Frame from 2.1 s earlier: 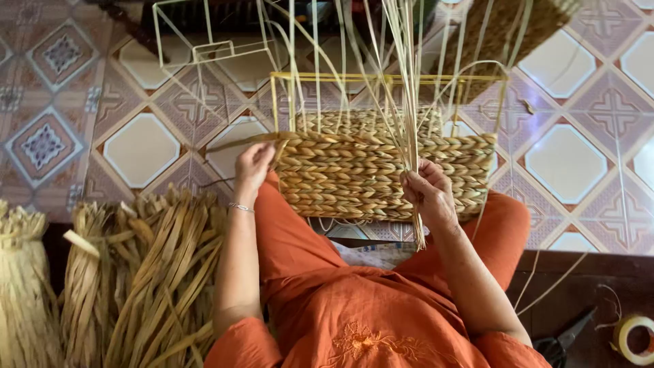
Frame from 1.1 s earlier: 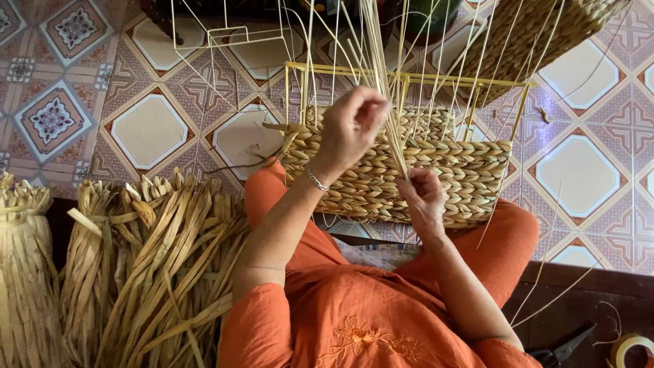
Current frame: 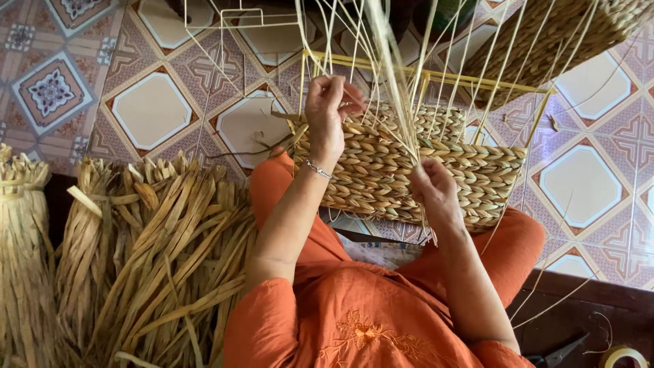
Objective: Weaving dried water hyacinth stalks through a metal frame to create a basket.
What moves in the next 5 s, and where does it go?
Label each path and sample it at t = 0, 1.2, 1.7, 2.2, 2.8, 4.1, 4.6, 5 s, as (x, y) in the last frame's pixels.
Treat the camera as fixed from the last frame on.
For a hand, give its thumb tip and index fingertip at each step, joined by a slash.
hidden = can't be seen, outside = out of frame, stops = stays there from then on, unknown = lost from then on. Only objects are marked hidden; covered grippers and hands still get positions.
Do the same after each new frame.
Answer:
partly woven basket on yellow metal frame: (411, 158) (411, 158) (411, 158) (411, 158) (388, 141) (385, 147) (380, 148) (390, 145)
bundle of thin pale sticks: (402, 110) (413, 142) hidden hidden hidden hidden hidden hidden
single thin pale stick: (353, 105) (284, 89) (270, 101) (266, 126) (255, 135) (299, 141) (309, 133) (320, 128)
left hand: (337, 80)/(342, 83) (255, 59)/(262, 63) (254, 92)/(259, 85) (261, 126)/(265, 115) (261, 139)/(262, 127) (306, 132)/(306, 123) (314, 127)/(302, 117) (311, 112)/(311, 111)
right hand: (413, 173)/(417, 172) (402, 187)/(394, 192) unknown

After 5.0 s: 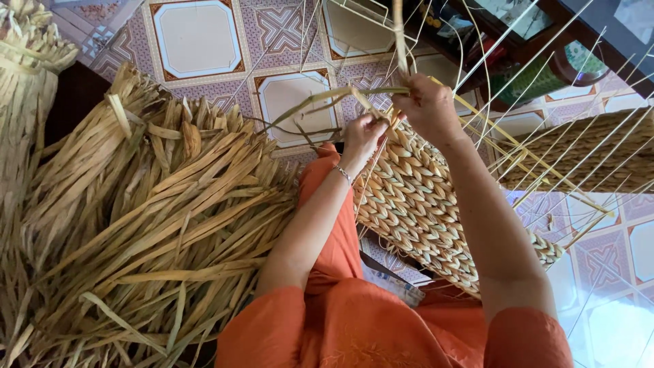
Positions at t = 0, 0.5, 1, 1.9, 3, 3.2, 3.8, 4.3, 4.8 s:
partly woven basket on yellow metal frame: (460, 194) (464, 195) (463, 198) (463, 197) (475, 201) (469, 199) (472, 200) stops
left hand: (386, 123)/(384, 121) (389, 131)/(383, 128) (398, 122)/(400, 122) (386, 121)/(388, 125) (413, 132)/(408, 128) (410, 126)/(406, 115) (408, 140)/(409, 130) (411, 144)/(408, 135) (406, 144)/(405, 134)
right hand: (396, 98)/(399, 86) (376, 109)/(369, 100) (418, 129)/(405, 121) (425, 121)/(440, 123) (425, 144)/(431, 129) (421, 137)/(426, 126) (418, 140)/(413, 135) (422, 129)/(428, 132) (420, 149)/(427, 149)

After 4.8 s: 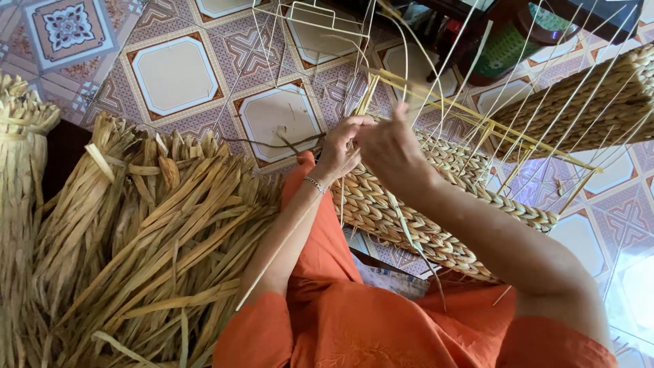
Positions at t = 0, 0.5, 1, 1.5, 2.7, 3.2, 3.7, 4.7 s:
partly woven basket on yellow metal frame: (450, 182) (448, 179) (451, 181) (453, 180) (448, 178) (426, 176) (423, 177) (456, 180)
left hand: (373, 138)/(368, 129) (373, 143)/(370, 140) (383, 124)/(387, 102) (382, 129)/(390, 132) (389, 129)/(383, 125) (263, 142)/(263, 141) (182, 172)/(176, 170) (392, 130)/(390, 125)
right hand: (382, 141)/(389, 140) (403, 141)/(412, 143) (393, 157)/(402, 157) (429, 143)/(433, 143) (407, 152)/(422, 160) (434, 161)/(447, 170) (438, 162)/(445, 159) unknown

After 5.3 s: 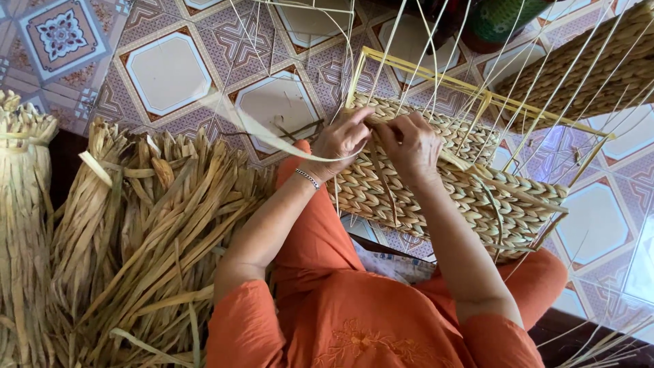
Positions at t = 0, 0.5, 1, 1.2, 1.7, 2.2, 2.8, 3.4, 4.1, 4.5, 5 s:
dried water hyacinth stalk: (475, 174) (487, 169) (498, 184) (439, 186) (441, 201) (436, 183) hidden hidden hidden hidden hidden
left hand: (367, 130)/(362, 132) (378, 100)/(387, 79) (373, 131)/(394, 120) (384, 137)/(384, 134) (398, 127)/(395, 120) (398, 102)/(395, 90) (412, 121)/(407, 129) (418, 139)/(405, 136) (402, 119)/(403, 113) (403, 117)/(407, 118) (411, 152)/(421, 142)
right hand: (380, 125)/(390, 128) (381, 151)/(405, 151) (436, 116)/(429, 124) (431, 100)/(434, 109) (428, 136)/(431, 138) (429, 146)/(438, 144) (451, 147)/(450, 149) (461, 126)/(468, 137) (420, 144)/(435, 142) (424, 166)/(438, 155) (445, 134)/(448, 143)

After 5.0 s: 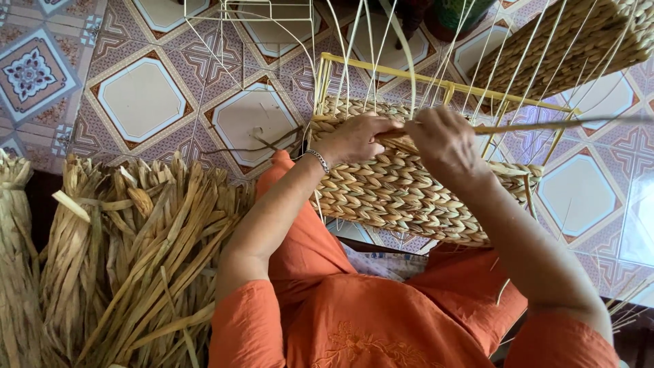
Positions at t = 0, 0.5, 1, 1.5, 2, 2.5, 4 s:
left hand: (386, 148)/(394, 138) (393, 137)/(394, 123) (375, 119)/(381, 118) (388, 127)/(381, 126) (382, 114)/(386, 99) (400, 130)/(395, 134) (401, 138)/(397, 131)
right hand: (414, 127)/(418, 135) (415, 134)/(439, 139) (406, 134)/(419, 131) (401, 138)/(418, 142) (475, 181)/(485, 170) (425, 174)/(431, 177) (485, 158)/(488, 136)

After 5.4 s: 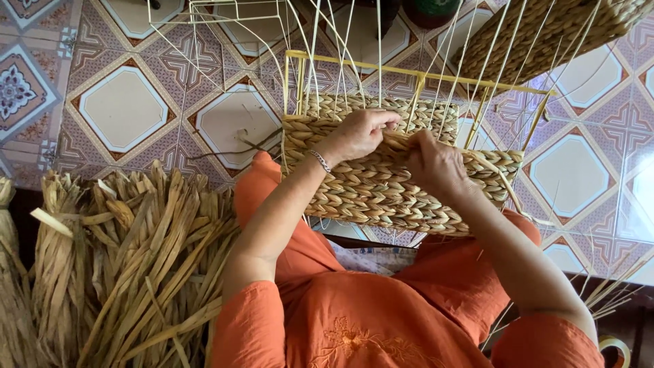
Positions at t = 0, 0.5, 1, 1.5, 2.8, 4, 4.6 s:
partly woven basket on yellow metal frame: (401, 147) (399, 148) (396, 147) (399, 148) (395, 146) (390, 150) (386, 152)
left hand: (383, 129)/(398, 127) (377, 138)/(397, 127) (406, 151)/(390, 144) (379, 134)/(382, 137) (389, 117)/(389, 101) (400, 130)/(384, 142) (396, 130)/(380, 137)
right hand: (418, 147)/(417, 149) (407, 154)/(404, 139) (415, 125)/(419, 130) (400, 129)/(417, 127) (427, 104)/(421, 107) (416, 137)/(416, 132) (458, 152)/(451, 152)

